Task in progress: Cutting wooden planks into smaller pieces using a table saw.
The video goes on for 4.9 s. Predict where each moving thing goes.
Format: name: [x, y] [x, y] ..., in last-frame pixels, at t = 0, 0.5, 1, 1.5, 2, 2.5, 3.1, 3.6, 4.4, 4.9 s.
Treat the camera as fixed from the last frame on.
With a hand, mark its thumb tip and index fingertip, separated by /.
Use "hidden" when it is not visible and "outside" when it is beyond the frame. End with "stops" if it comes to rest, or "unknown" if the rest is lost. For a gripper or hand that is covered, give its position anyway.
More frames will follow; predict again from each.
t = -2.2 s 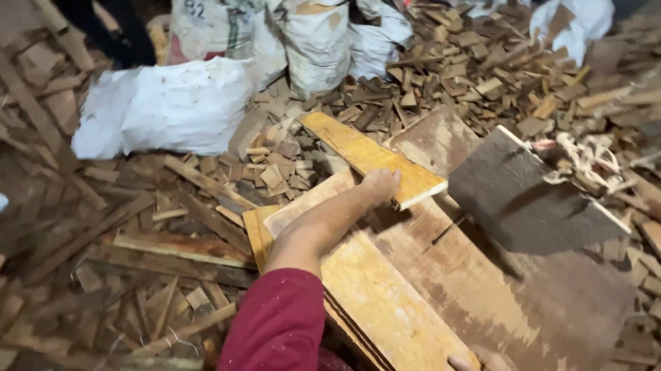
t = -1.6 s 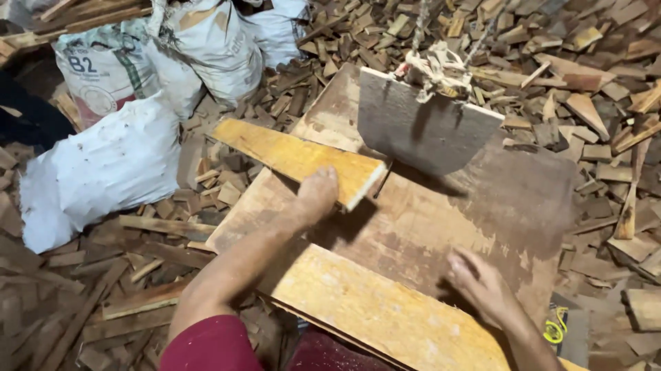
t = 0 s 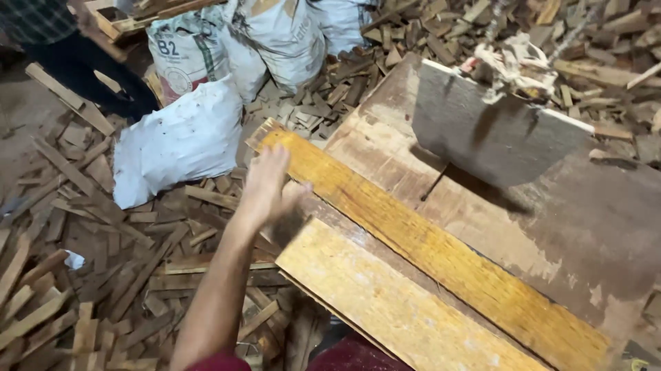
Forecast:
long golden-yellow plank: [429, 243] [304, 157] [304, 157] [304, 157] [304, 157] [304, 157] [304, 157] [304, 157] [307, 162] [299, 166]
pale yellow plank: [403, 312] [460, 356] [447, 244] [459, 264] [461, 265] [468, 276] [457, 261] [465, 263] [467, 271] [466, 272]
left hand: [309, 186]/[283, 147] [319, 255]/[308, 225] [328, 172]/[329, 168] [351, 193]/[341, 188] [358, 201]/[348, 200] [343, 221]/[360, 179] [337, 216]/[354, 180] [337, 215]/[356, 178] [343, 210]/[355, 176] [338, 204]/[352, 183]

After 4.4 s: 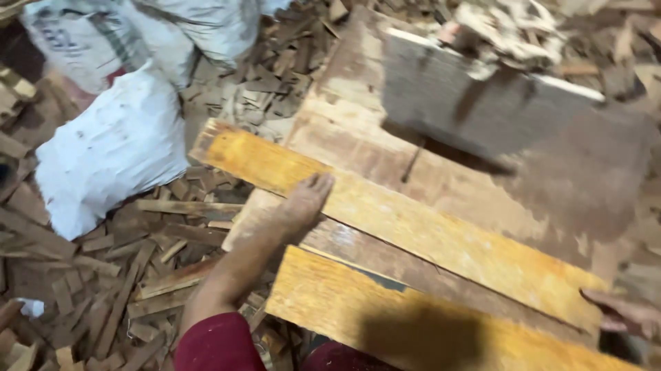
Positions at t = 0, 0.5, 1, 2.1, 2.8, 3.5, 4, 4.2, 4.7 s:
long golden-yellow plank: [268, 165] [260, 167] [264, 171] [280, 175] [349, 201] [374, 195] [377, 188] [380, 186] [388, 173]
pale yellow plank: [460, 247] [453, 243] [451, 250] [448, 240] [522, 268] [523, 250] [521, 243] [522, 239] [514, 215]
left hand: [323, 217]/[328, 176] [314, 206]/[325, 179] [316, 220]/[324, 182] [233, 147]/[207, 128] [338, 223]/[341, 179] [360, 217]/[369, 176] [363, 214]/[370, 172] [365, 209]/[372, 167] [370, 194]/[377, 153]
right hand: [608, 299]/[606, 295] [575, 292]/[568, 306] [578, 299]/[594, 316] [582, 298]/[600, 323] [460, 286]/[482, 229] [468, 264]/[482, 214] [471, 260]/[484, 207] [472, 256]/[484, 202] [474, 238]/[488, 187]

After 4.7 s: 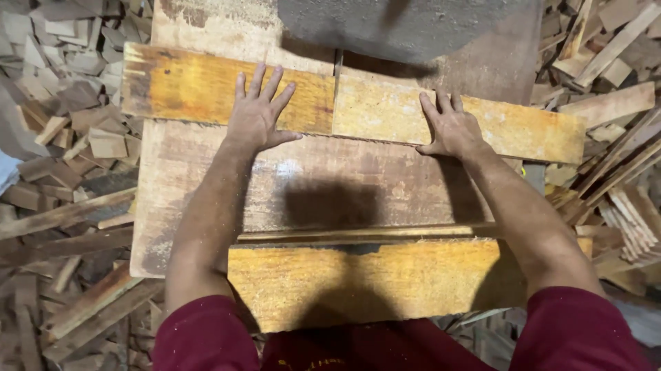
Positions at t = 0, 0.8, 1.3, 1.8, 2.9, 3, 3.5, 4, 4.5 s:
long golden-yellow plank: [310, 103] [361, 94] [388, 90] [398, 85] hidden hidden hidden hidden hidden
pale yellow plank: [460, 121] [457, 92] [469, 90] [447, 83] [466, 118] [459, 136] [438, 170] [421, 192] [419, 203]
short golden-yellow offcut with a rough end: hidden [224, 54] [220, 68] [152, 275] hidden hidden hidden hidden hidden
stack of yellow planks: [408, 280] [408, 280] [408, 280] [408, 280] [408, 280] [397, 244] [387, 243] [381, 242] [380, 237]
left hand: [300, 140]/[291, 84] [307, 101]/[296, 45] [265, 65]/[231, 26] [135, 275]/[127, 281] [264, 361]/[224, 339] [271, 340]/[229, 336] [221, 355]/[224, 320] [214, 366]/[226, 319] [218, 356]/[228, 318]
right hand: [420, 154]/[424, 94] [426, 121]/[433, 62] [424, 109]/[438, 63] [426, 108]/[437, 45] [472, 115]/[487, 105] [477, 142]/[488, 131] [473, 180]/[478, 169] [463, 200]/[481, 193] [467, 209]/[493, 209]

